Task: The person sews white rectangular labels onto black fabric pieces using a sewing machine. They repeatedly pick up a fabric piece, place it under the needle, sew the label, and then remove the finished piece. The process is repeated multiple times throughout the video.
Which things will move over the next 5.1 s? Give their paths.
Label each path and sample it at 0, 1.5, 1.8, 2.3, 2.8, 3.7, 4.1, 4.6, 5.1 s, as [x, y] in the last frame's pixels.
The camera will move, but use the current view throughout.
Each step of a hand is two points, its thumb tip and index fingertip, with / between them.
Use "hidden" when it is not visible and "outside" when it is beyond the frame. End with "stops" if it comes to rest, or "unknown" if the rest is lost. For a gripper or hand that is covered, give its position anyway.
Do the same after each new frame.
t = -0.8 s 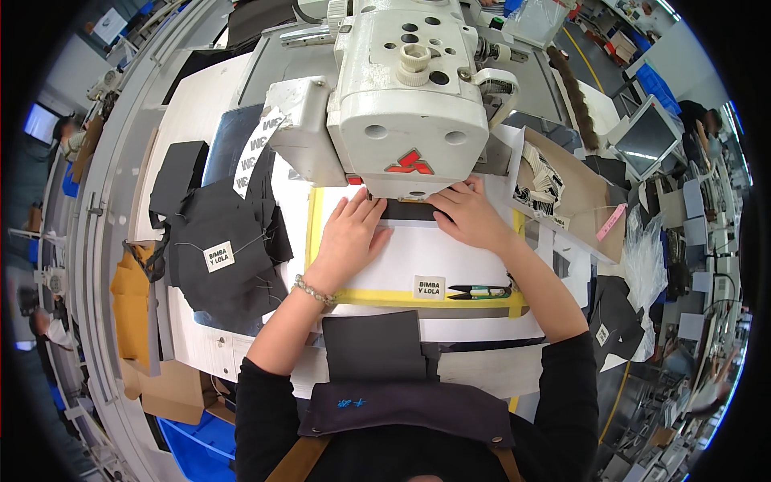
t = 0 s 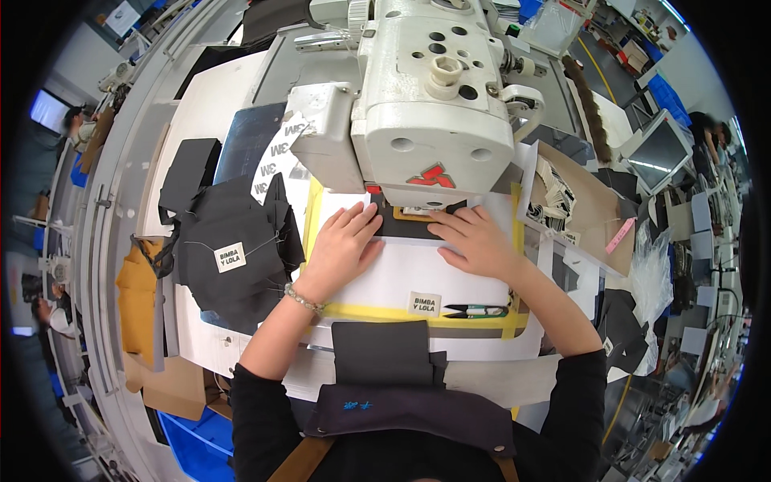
black fabric piece with white label: [416, 224] [413, 240] [413, 238] [415, 240] [416, 237] stops
left hand: [377, 242]/[378, 219] [397, 238]/[417, 223] [393, 230]/[402, 221] [395, 236]/[407, 221] [403, 231]/[419, 215] [397, 234]/[412, 219] [398, 231]/[419, 217] [389, 234]/[408, 220] [392, 230]/[410, 218]
right hand: [443, 251]/[435, 228] [438, 261]/[436, 242] [438, 257]/[437, 241] [437, 261]/[438, 243] [436, 257]/[436, 238] [435, 256]/[435, 235] [438, 257]/[443, 240] [442, 257]/[450, 245] [442, 253]/[451, 245]

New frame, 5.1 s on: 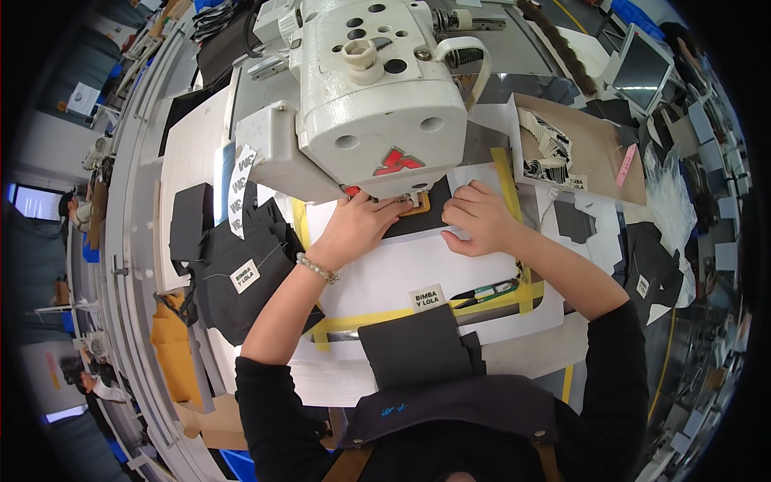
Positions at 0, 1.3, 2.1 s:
black fabric piece with white label: [418, 217] [404, 204] [429, 208]
left hand: [393, 221]/[408, 205] [358, 222]/[365, 211] [395, 233]/[400, 221]
right hand: [448, 231]/[454, 222] [456, 209]/[450, 205] [474, 212]/[470, 206]

